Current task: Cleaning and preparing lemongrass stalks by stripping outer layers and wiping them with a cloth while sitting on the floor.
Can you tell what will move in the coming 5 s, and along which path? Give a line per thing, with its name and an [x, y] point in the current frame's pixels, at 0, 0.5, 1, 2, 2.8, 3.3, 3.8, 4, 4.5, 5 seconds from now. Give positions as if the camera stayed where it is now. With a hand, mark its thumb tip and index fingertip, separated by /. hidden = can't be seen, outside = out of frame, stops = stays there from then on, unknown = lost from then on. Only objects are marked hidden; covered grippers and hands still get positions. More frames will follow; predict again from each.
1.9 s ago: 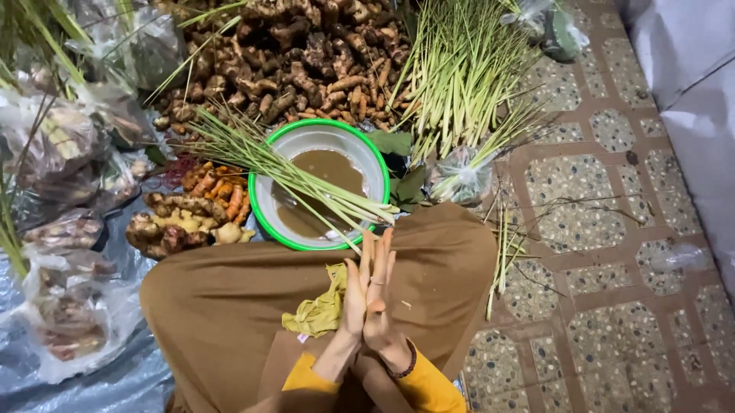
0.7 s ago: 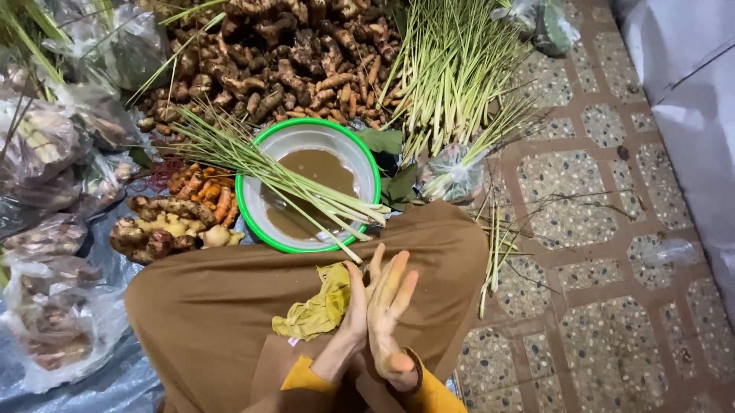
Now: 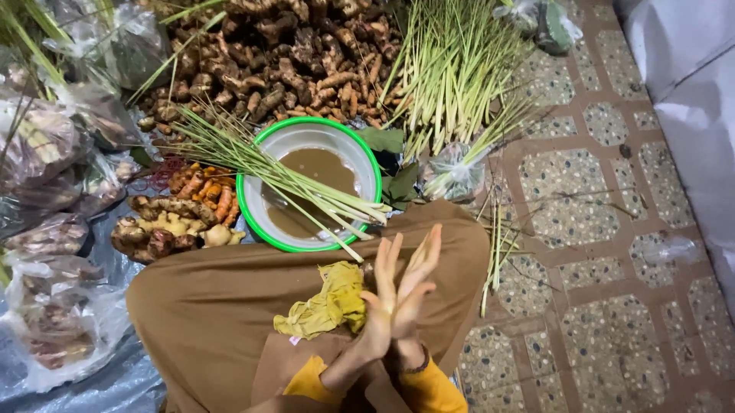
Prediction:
bunch of lemongrass scraps: hidden hidden hidden hidden hidden hidden [403, 129] [407, 134] [421, 140] [511, 144]
left hand: [366, 295]/[393, 242] [416, 299]/[418, 246] [408, 263]/[410, 230] [408, 269]/[413, 263] [406, 265]/[415, 270] [407, 268]/[417, 270] [408, 269]/[416, 271] [408, 270]/[417, 272] [409, 270]/[420, 273] [417, 276]/[427, 278]
right hand: [462, 285]/[457, 233] [449, 272]/[434, 235] [446, 310]/[458, 254] [426, 134]/[424, 127] [427, 135]/[425, 124] [397, 148]/[421, 143] [404, 140]/[412, 154] [411, 138]/[408, 141] [433, 140]/[425, 145] [508, 178]/[483, 174]

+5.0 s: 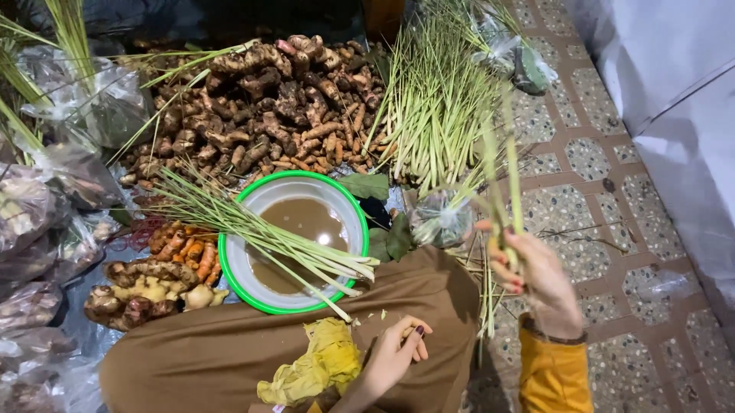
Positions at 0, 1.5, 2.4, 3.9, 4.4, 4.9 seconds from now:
long lemongrass stalk: hidden hidden hidden hidden [461, 117] [391, 190]
left hand: [418, 332]/[429, 334] [420, 347]/[429, 348] stops
right hand: [505, 229]/[479, 226] [425, 182]/[451, 162] [429, 178]/[450, 150] [423, 166]/[425, 160] [452, 176]/[454, 165] [441, 306]/[444, 295]

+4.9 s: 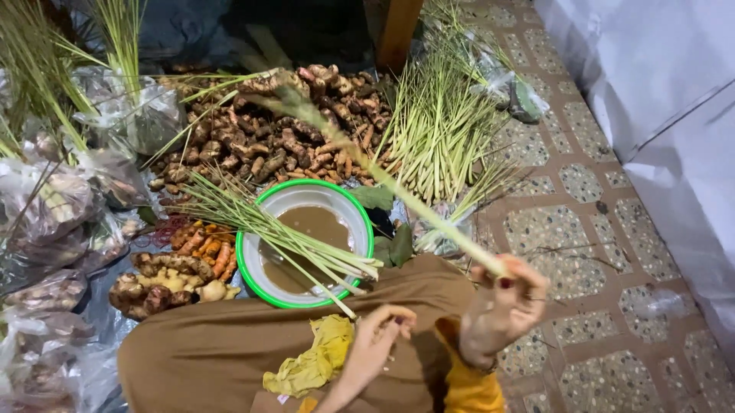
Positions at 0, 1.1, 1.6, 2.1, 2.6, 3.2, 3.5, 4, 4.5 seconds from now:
yellow cloth: [312, 358] [293, 388] [334, 364] [338, 347] [346, 341] [355, 343] [347, 343] stops
long lemongrass stalk: [393, 186] [182, 203] [297, 210] [323, 209] [292, 225] [385, 264] [378, 279] [362, 286] [388, 285]
left hand: [410, 386]/[390, 336] [247, 304]/[258, 290] [291, 322]/[322, 301] [323, 328]/[329, 323] [297, 320]/[321, 311] [310, 374]/[321, 391] [291, 389]/[302, 409] [293, 392]/[305, 411] [335, 407]/outside
right hand: [436, 292]/[439, 281] outside [357, 372]/[346, 371] [350, 352]/[347, 325] [379, 367]/[357, 350] [394, 303]/[417, 285] [376, 300]/[379, 288] [366, 299]/[368, 292] [390, 297]/[391, 291]

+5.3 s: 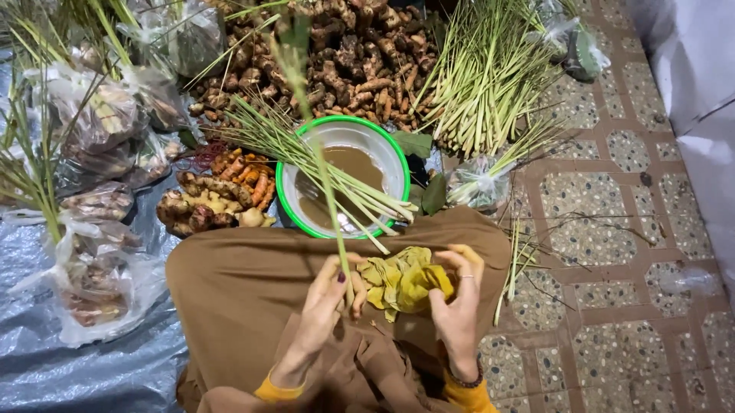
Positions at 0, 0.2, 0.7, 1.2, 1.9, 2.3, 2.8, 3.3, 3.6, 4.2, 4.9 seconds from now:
yellow cloth: [402, 282] [396, 285] [387, 303] [367, 296] [358, 314] [352, 312] [356, 311] [360, 304] [368, 302] [387, 288] [371, 287]
long lemongrass stalk: [319, 166] [272, 152] [264, 160] [200, 237] [189, 247] [191, 207] [183, 235] [208, 206] [202, 219] [314, 188] [397, 163]
left hand: [346, 275]/[364, 259] [334, 260]/[348, 243] [344, 264]/[350, 259] [352, 282]/[352, 282] [347, 287]/[345, 290] [334, 286]/[338, 287] [341, 283]/[347, 288] [349, 281]/[379, 282] [364, 279]/[389, 272] [342, 267]/[369, 271] [360, 278]/[365, 274]
right hand: [438, 293]/[439, 255] [422, 292]/[417, 271] [420, 299]/[426, 294] [365, 299]/[371, 277] [364, 302]/[348, 285] [355, 303]/[348, 290] [367, 295]/[355, 286] [369, 286]/[355, 274] [381, 278]/[364, 279] [404, 278]/[408, 245] [373, 291]/[378, 265]

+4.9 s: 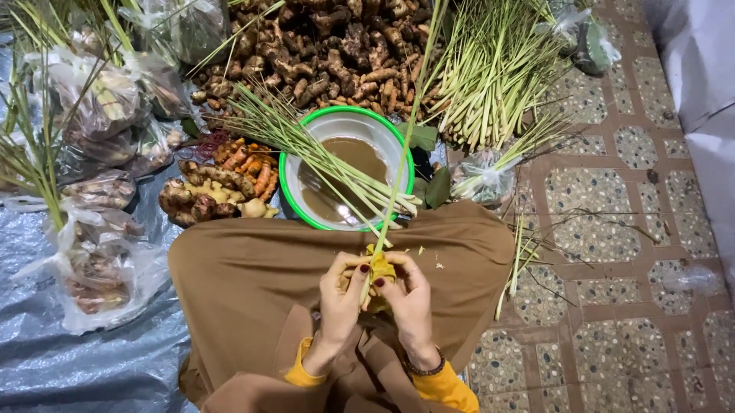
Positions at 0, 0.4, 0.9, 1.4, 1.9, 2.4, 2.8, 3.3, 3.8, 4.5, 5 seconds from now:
yellow cloth: [377, 279] [372, 276] [373, 277] [380, 277] [388, 272] [394, 269] [397, 264] [409, 262] [415, 262] [362, 274] [323, 278]
long lemongrass stalk: [405, 155] [433, 177] [447, 183] [445, 205] [445, 234] [435, 259] [431, 264] [431, 280] [415, 295] [269, 178] [144, 182]
left hand: [366, 269]/[370, 265] [390, 299]/[396, 286] [390, 300]/[391, 291] [383, 328]/[389, 319] [369, 348]/[371, 340] [354, 361]/[357, 349] [342, 366]/[348, 367] [342, 384]/[343, 380] [313, 386]/[315, 381] [353, 310]/[354, 269] [284, 270]/[280, 251]
right hand: [378, 283]/[384, 257] [403, 267]/[401, 256] [405, 271]/[400, 259] [414, 263]/[414, 244] [431, 252]/[430, 239] [452, 240]/[453, 235] [457, 234]/[455, 229] [481, 231]/[481, 222] [502, 231]/[499, 220] [365, 287]/[375, 276] [385, 286]/[381, 274]

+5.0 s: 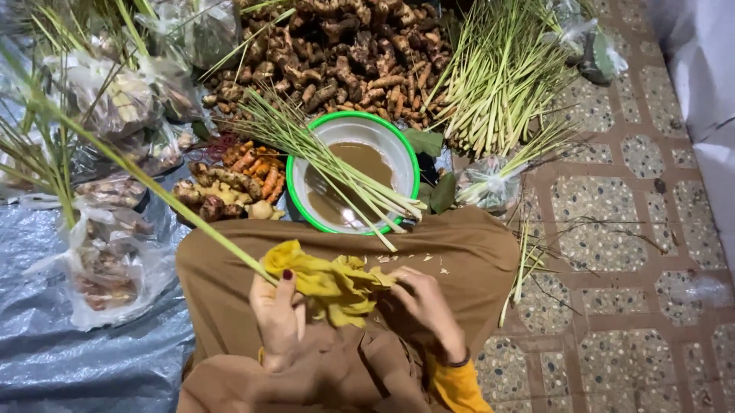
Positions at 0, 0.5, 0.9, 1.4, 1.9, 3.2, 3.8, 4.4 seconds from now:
yellow cloth: [327, 282] [400, 320] [360, 282] [382, 297] [374, 303] [399, 292] [449, 274] [436, 277]
long lemongrass stalk: [155, 187] [233, 148] [415, 197] [424, 242] [418, 246] [421, 301] [412, 307] [341, 301]
left hand: [289, 274]/[285, 255] [305, 272]/[310, 264] [368, 303]/[379, 291] [364, 331]/[371, 339] [366, 343]/[373, 351] [358, 345]/[364, 362] [310, 360]/[322, 355] [289, 305]/[295, 275]
right hand: [389, 291]/[385, 279] [425, 325]/[406, 305] [377, 300]/[388, 262] [393, 283]/[422, 244] [396, 290]/[385, 272] [487, 247]/[458, 243] [418, 309]/[417, 312] [515, 245]/[493, 266]

